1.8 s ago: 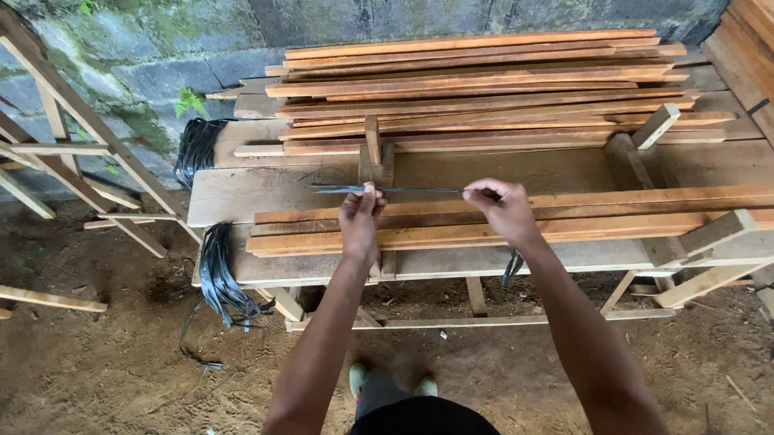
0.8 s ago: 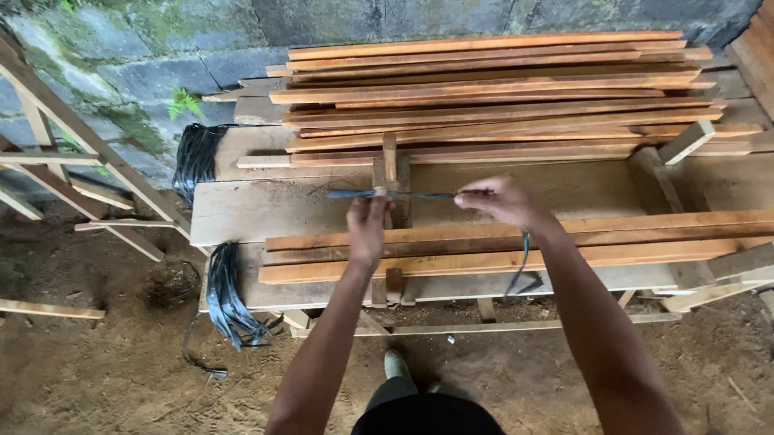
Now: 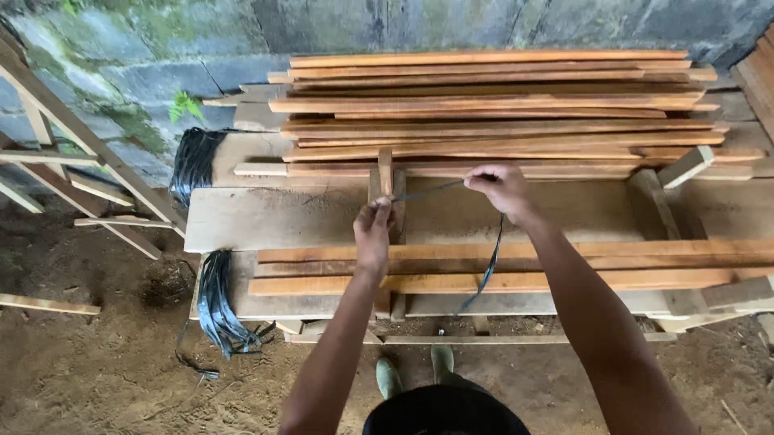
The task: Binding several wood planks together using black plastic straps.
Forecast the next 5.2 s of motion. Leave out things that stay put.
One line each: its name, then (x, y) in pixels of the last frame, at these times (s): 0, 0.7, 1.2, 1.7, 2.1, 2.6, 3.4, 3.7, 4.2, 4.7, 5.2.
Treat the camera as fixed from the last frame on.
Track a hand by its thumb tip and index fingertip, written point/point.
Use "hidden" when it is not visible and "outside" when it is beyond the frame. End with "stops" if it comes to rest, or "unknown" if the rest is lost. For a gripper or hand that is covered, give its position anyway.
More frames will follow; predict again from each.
black plastic strap: (466, 181) (524, 221) (477, 221) (470, 231) (444, 239) (453, 244) (440, 240) (420, 239) stops
left hand: (383, 197)/(387, 204) (453, 308)/(456, 310) (417, 297)/(418, 296) (437, 288)/(451, 301) (440, 300)/(449, 310) (437, 297)/(441, 311) (404, 259)/(417, 264) (390, 206)/(416, 212) (421, 218)/(426, 213) (419, 227)/(409, 222) (427, 231)/(425, 229)
right hand: (465, 181)/(464, 176) (485, 182)/(483, 179) (461, 216)/(455, 217) (441, 243)/(441, 245) (446, 236)/(451, 237) (438, 229)/(441, 234) (432, 223)/(424, 218) (427, 212)/(422, 215) (434, 215)/(426, 218) (438, 219)/(432, 218) (432, 227)/(427, 226)

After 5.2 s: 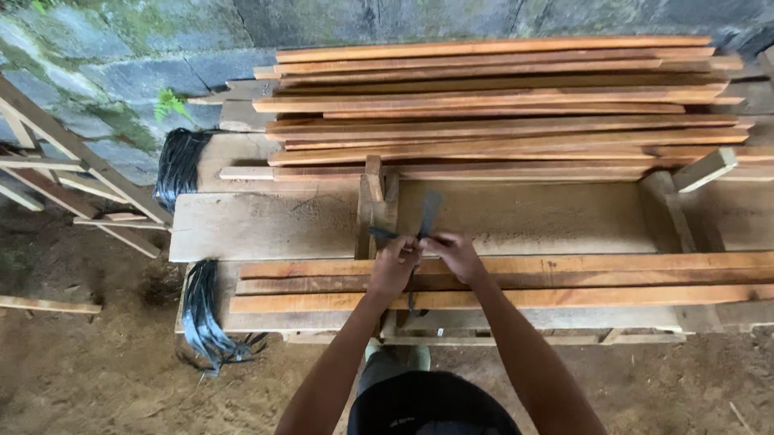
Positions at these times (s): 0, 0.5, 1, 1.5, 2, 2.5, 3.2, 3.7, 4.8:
left hand: (420, 250)/(418, 247) (422, 256)/(416, 253) (417, 249)/(418, 240) (416, 256)/(421, 257) (427, 267)/(419, 258) (408, 249)/(413, 259) (406, 241)/(417, 245) (400, 236)/(405, 237) (412, 247)/(406, 248)
right hand: (426, 243)/(422, 241) (431, 238)/(425, 239) (432, 238)/(426, 242) (439, 240)/(434, 239) (437, 244)/(431, 243) (437, 244)/(430, 245) (429, 245)/(425, 245) (438, 222)/(432, 226) (424, 230)/(420, 233)

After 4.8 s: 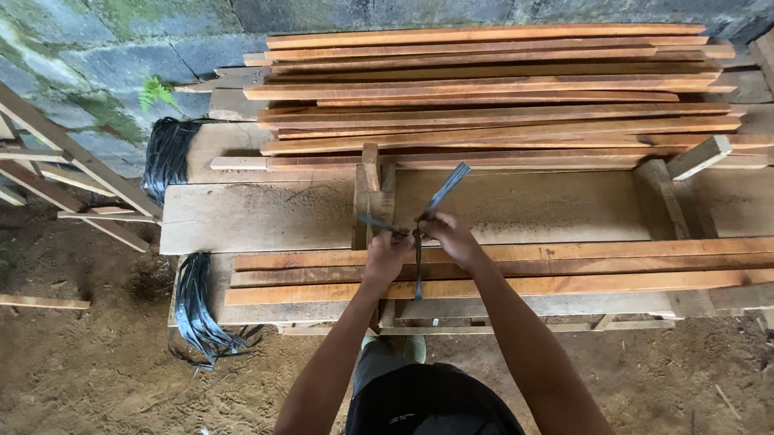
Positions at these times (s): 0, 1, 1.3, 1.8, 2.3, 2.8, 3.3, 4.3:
left hand: (410, 237)/(403, 239) (404, 240)/(396, 245) (407, 238)/(402, 241) (404, 219)/(402, 220) (408, 246)/(417, 251) (417, 265)/(424, 266) (404, 246)/(415, 253) (412, 248)/(416, 262)
right hand: (422, 220)/(418, 224) (417, 223)/(415, 228) (417, 225)/(411, 225) (419, 218)/(421, 225) (420, 209)/(430, 211) (425, 201)/(430, 203) (424, 201)/(416, 210) (419, 185)/(422, 195)

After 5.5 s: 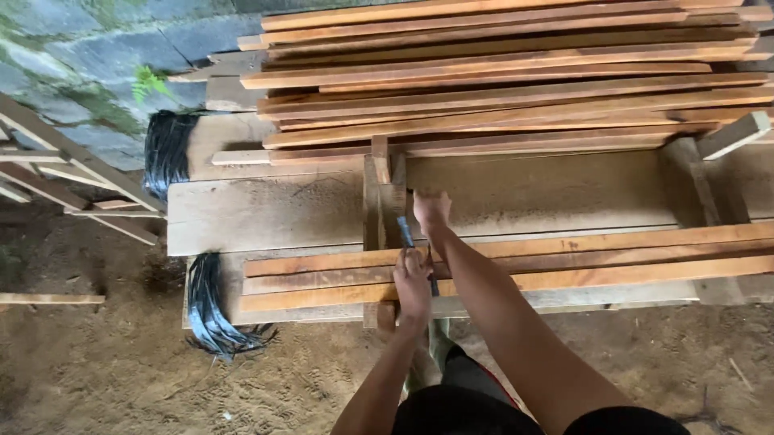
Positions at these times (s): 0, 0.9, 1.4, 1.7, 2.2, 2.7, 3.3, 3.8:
black plastic strap: (418, 245) (422, 266) (415, 271) (418, 276) (422, 282) (415, 261) (420, 270) (418, 272)
left hand: (407, 249)/(419, 256) (419, 271)/(430, 278) (404, 275)/(418, 279) (410, 282)/(420, 294) (417, 290)/(428, 301) (410, 263)/(423, 272) (413, 276)/(428, 285) (416, 274)/(428, 282)
right hand: (418, 189)/(421, 195) (413, 208)/(418, 221) (412, 204)/(416, 213) (414, 206)/(416, 216) (412, 220)/(413, 225) (417, 204)/(420, 208) (416, 203)/(418, 211) (414, 213)/(419, 219)

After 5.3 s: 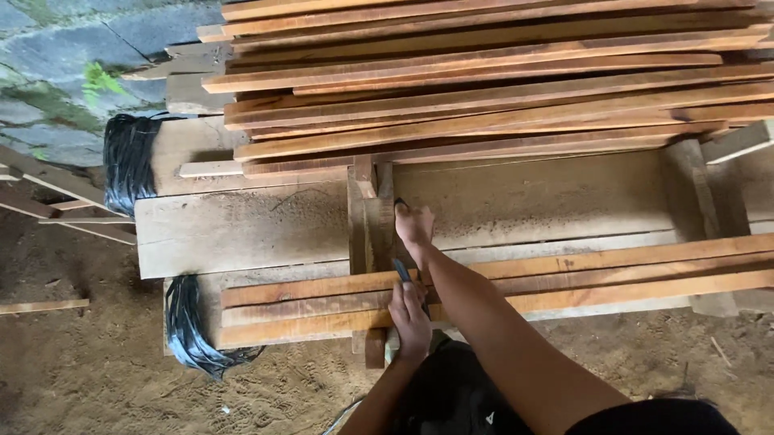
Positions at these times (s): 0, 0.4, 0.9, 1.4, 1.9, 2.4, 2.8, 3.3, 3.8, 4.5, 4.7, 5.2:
black plastic strap: (410, 275) (407, 258) (413, 266) (420, 287) (407, 260) (411, 265) (412, 279) (410, 262) (411, 260) (416, 280) (415, 272) (428, 243)
left hand: (410, 284)/(422, 292) (403, 264)/(417, 271) (404, 273)/(415, 282) (415, 301)/(425, 307) (398, 264)/(410, 276) (405, 272)/(415, 285) (402, 283)/(415, 291) (402, 266)/(415, 277) (404, 268)/(416, 280) (409, 292)/(413, 287) (409, 281)/(422, 286) (418, 251)/(423, 250)
right hand: (403, 203)/(406, 213) (408, 190)/(408, 202) (409, 194)/(412, 208) (407, 217)/(411, 226) (403, 192)/(409, 202) (405, 199)/(409, 211) (403, 206)/(409, 222) (411, 195)/(413, 208) (408, 192)/(410, 210) (406, 204)/(407, 214) (410, 196)/(410, 206) (440, 184)/(439, 204)

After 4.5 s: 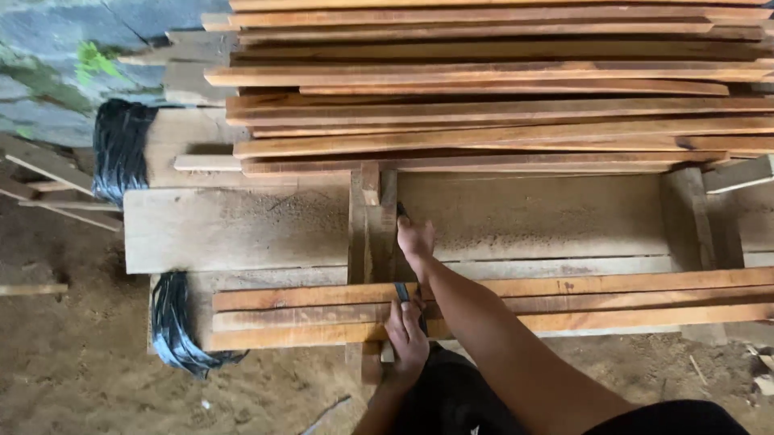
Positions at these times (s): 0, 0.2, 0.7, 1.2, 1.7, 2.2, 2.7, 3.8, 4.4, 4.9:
black plastic strap: (411, 292) (411, 285) (426, 256) (415, 263) (414, 266) (413, 260) (417, 262) (415, 273) (417, 263) (415, 263)
left hand: (405, 305)/(408, 300) (405, 294)/(417, 299) (416, 264)/(420, 263) (389, 223)/(393, 233) (397, 233)/(396, 230) (404, 257)/(398, 253) (411, 247)/(417, 253) (418, 258)/(414, 255) (416, 258)/(411, 253) (417, 270)/(405, 257)
right hand: (404, 215)/(405, 225) (409, 208)/(409, 217) (440, 197)/(439, 218) (424, 272)/(433, 273) (424, 287)/(425, 274) (424, 282)/(428, 272) (438, 261)/(439, 269) (409, 230)/(414, 240) (419, 271)/(417, 252) (417, 271)/(417, 256)

